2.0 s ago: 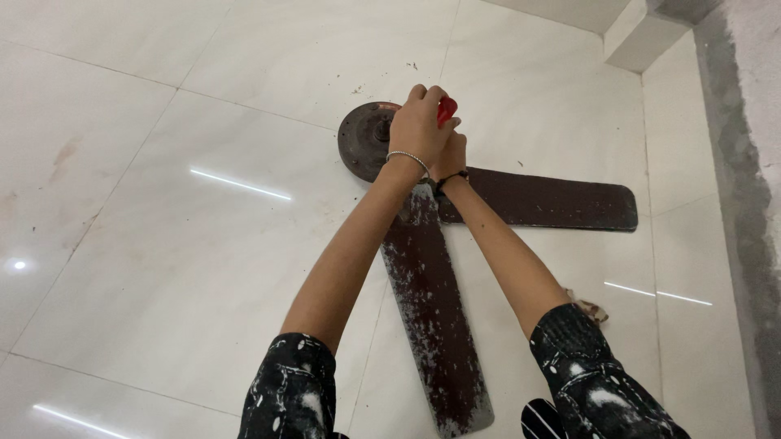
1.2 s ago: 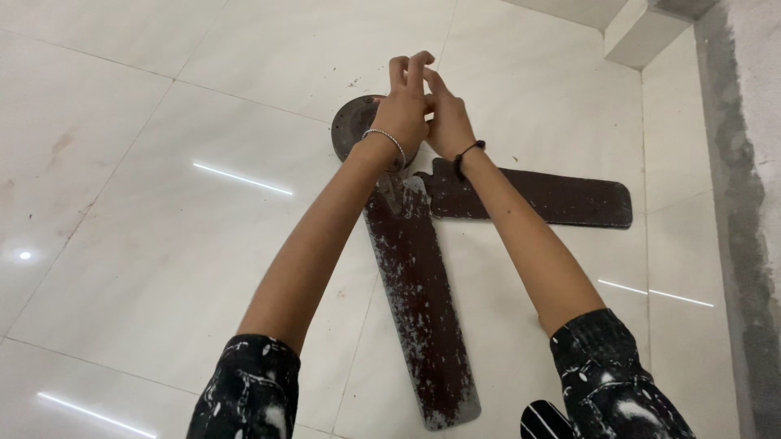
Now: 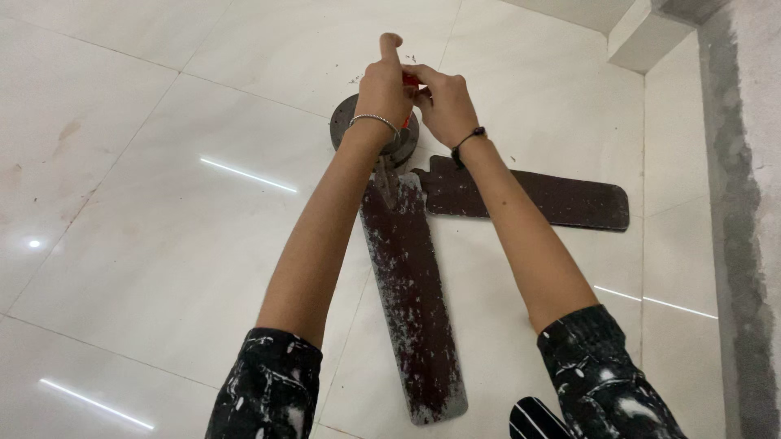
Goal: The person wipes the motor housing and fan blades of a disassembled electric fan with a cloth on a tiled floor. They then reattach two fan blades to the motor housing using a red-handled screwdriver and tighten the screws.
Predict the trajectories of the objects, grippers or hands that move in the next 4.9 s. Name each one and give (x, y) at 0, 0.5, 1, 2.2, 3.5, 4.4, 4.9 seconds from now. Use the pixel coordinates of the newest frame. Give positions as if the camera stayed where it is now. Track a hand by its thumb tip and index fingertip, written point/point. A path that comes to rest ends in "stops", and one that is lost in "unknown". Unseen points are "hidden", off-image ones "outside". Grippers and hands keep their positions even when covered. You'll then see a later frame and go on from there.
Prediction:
red-handled screwdriver: (410, 85) (423, 93) (404, 89) (401, 113) (395, 116) (380, 93) (377, 95)
left hand: (404, 86)/(394, 46) (413, 108)/(409, 78) (400, 97)/(389, 34) (397, 126)/(400, 108) (393, 134)/(396, 109) (383, 109)/(374, 59) (379, 107)/(379, 86)
right hand: (414, 88)/(403, 67) (422, 92)/(428, 77) (405, 92)/(400, 81) (398, 118)/(397, 105) (391, 118)/(397, 105) (374, 101)/(390, 87) (367, 96)/(385, 79)

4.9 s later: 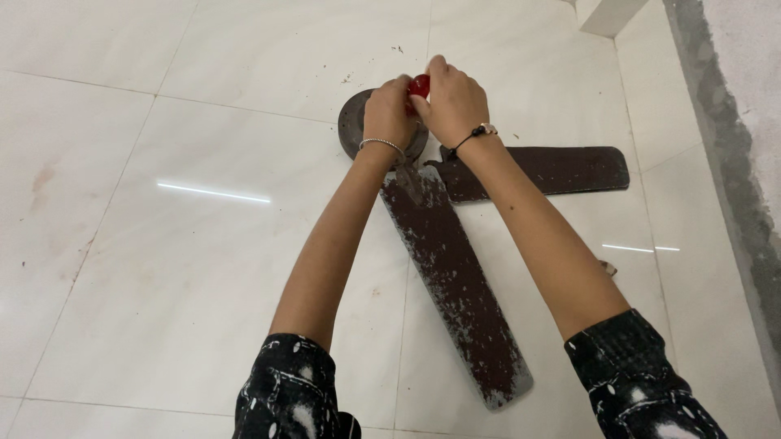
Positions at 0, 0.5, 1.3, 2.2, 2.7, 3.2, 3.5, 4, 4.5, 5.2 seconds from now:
red-handled screwdriver: (416, 91) (419, 96) (409, 100) (434, 118) (451, 122) (514, 195) (505, 202) (506, 201) (507, 198) (437, 198)
round brown fan motor housing: (364, 126) (364, 126) (364, 126) (364, 126) (364, 126) (364, 126) (386, 126) (392, 127) stops
fan blade with heavily chipped paint: (455, 284) (455, 284) (455, 284) (455, 284) (455, 284) (456, 285) (451, 292) (291, 271) (220, 185) (232, 168)
left hand: (414, 104)/(413, 82) (420, 103)/(408, 49) (414, 109)/(394, 59) (423, 156)/(418, 107) (435, 151)/(432, 110) (397, 211)/(372, 198) (397, 222)/(387, 223) (326, 193)/(306, 168) (338, 204)/(354, 179) (474, 221)/(483, 202)
right hand: (413, 95)/(430, 74) (421, 97)/(420, 82) (408, 87)/(421, 79) (444, 83)/(462, 96) (467, 87)/(481, 112) (527, 211)/(515, 216) (509, 221)/(510, 228) (504, 225)/(520, 216) (456, 187)/(463, 158) (473, 227)/(469, 217)

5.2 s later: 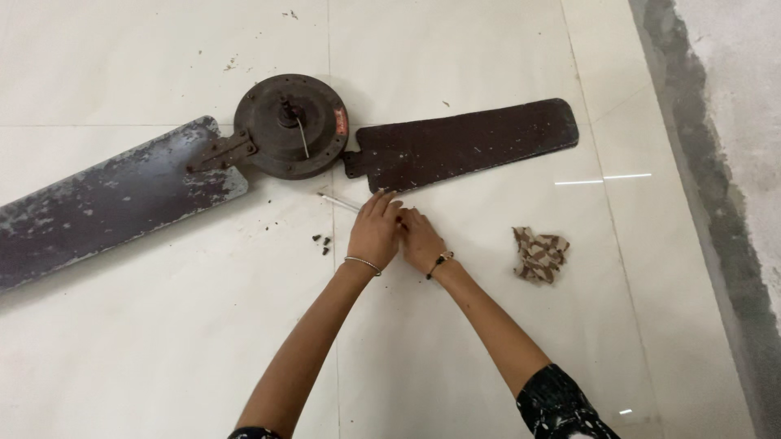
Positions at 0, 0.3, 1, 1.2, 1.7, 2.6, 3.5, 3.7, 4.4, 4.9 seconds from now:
red-handled screwdriver: (348, 206) (399, 240) stops
dark brown fan blade: (464, 144) (464, 144) (464, 144) (464, 144) (467, 142) (464, 184) (465, 209) (456, 210) (467, 201) (463, 207)
brown patterned cloth: (539, 255) (549, 253) (536, 118) (564, 123) (561, 134) (502, 177) (498, 185) (575, 197) (515, 184) (542, 201)
left hand: (394, 228)/(400, 204) (407, 210)/(403, 187) (450, 201)/(420, 169) (437, 192)/(413, 164) (389, 178)/(379, 178) (388, 224)/(390, 210) (370, 232)/(371, 219) (370, 237)/(370, 224) (375, 216)/(383, 207) (379, 228)/(365, 208)
right hand: (398, 230)/(394, 219) (498, 249)/(512, 224) (522, 137)/(524, 110) (552, 134)/(560, 115) (546, 144)/(553, 126) (480, 188)/(503, 160) (498, 204)/(511, 177) (562, 192)/(574, 176) (515, 197)/(529, 172) (540, 209)/(537, 199)

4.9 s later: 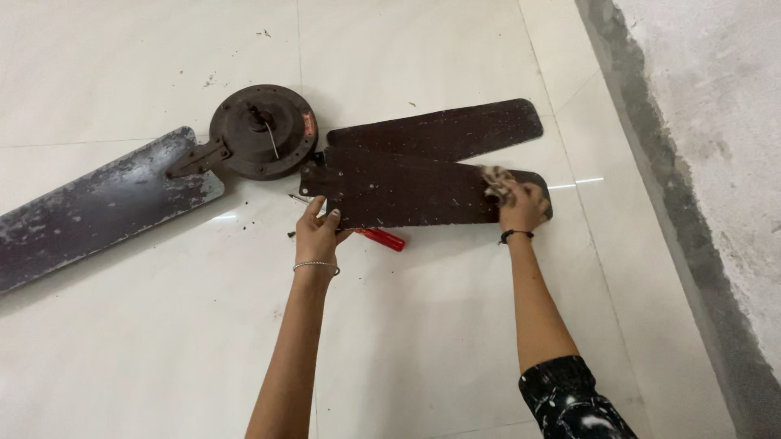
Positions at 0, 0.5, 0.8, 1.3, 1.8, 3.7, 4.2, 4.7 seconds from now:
dark brown fan blade: (421, 191) (430, 191) (423, 185) (429, 184) (435, 179) (411, 206) (420, 196) (429, 193)
brown patterned cloth: (503, 184) (370, 163) (523, 173) (492, 167) (357, 161) (535, 183) (386, 172) (352, 173)
left hand: (336, 212)/(326, 195) (344, 212)/(340, 188) (340, 210)/(337, 187) (342, 207)/(347, 189) (333, 185)/(345, 176) (285, 205)/(314, 201) (283, 198)/(314, 192) (291, 187)/(323, 173)
right hand: (502, 192)/(498, 183) (397, 184)/(386, 180) (507, 174)/(512, 163) (499, 191)/(499, 164) (364, 209)/(359, 172) (525, 177)/(541, 161) (394, 206)/(393, 171) (353, 216)/(357, 173)

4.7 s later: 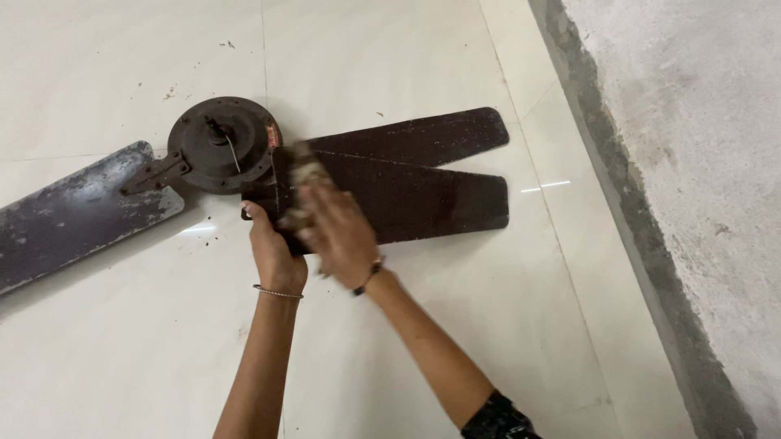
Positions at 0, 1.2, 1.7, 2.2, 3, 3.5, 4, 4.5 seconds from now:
fan blade with heavily chipped paint: (59, 221) (59, 221) (59, 221) (59, 221) outside outside stops
dark brown fan blade: (384, 201) (363, 194) (334, 178) (305, 193) (314, 273) (307, 281) (308, 283) (287, 293)
brown patterned cloth: (304, 183) (432, 166) (534, 215) stops
small dark screws: (254, 249) (254, 249) (254, 249) (254, 249) (254, 249) (254, 249) (255, 245) (186, 238)
left hand: (238, 201)/(274, 184) (278, 209)/(268, 249) (213, 151)/(222, 180) (161, 127)/(211, 156) (205, 177)/(213, 191) (227, 221)/(222, 223) (245, 241)/(249, 236) (191, 246)/(193, 242)
right hand: (307, 227)/(309, 183) (431, 176)/(438, 156) (412, 175)/(421, 139) (312, 253)/(323, 173) (304, 310)/(321, 248) (294, 317)/(311, 257) (295, 317)/(312, 258) (272, 328)/(290, 268)

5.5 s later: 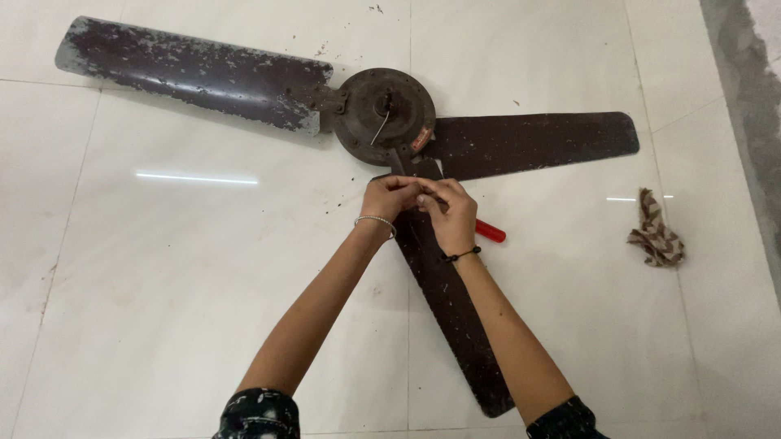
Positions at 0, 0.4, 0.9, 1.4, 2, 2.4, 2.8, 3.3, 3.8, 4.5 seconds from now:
small dark screws: (415, 190) (366, 193) hidden hidden hidden hidden hidden hidden (367, 163) hidden
left hand: (416, 185)/(420, 183) (370, 184)/(365, 185) (390, 195)/(392, 221) (388, 194)/(389, 220) (389, 194)/(392, 220) (390, 193)/(393, 220) (389, 195)/(391, 222) (357, 188)/(373, 206) (344, 144)/(365, 144) (386, 190)/(387, 210)
right hand: (418, 195)/(417, 177) (437, 171)/(434, 164) (448, 179)/(447, 176) (437, 157)/(436, 149) (409, 148)/(408, 141) (400, 146)/(409, 144) (405, 148)/(415, 150) (401, 147)/(408, 144) (379, 161)/(373, 153) (396, 147)/(393, 146)

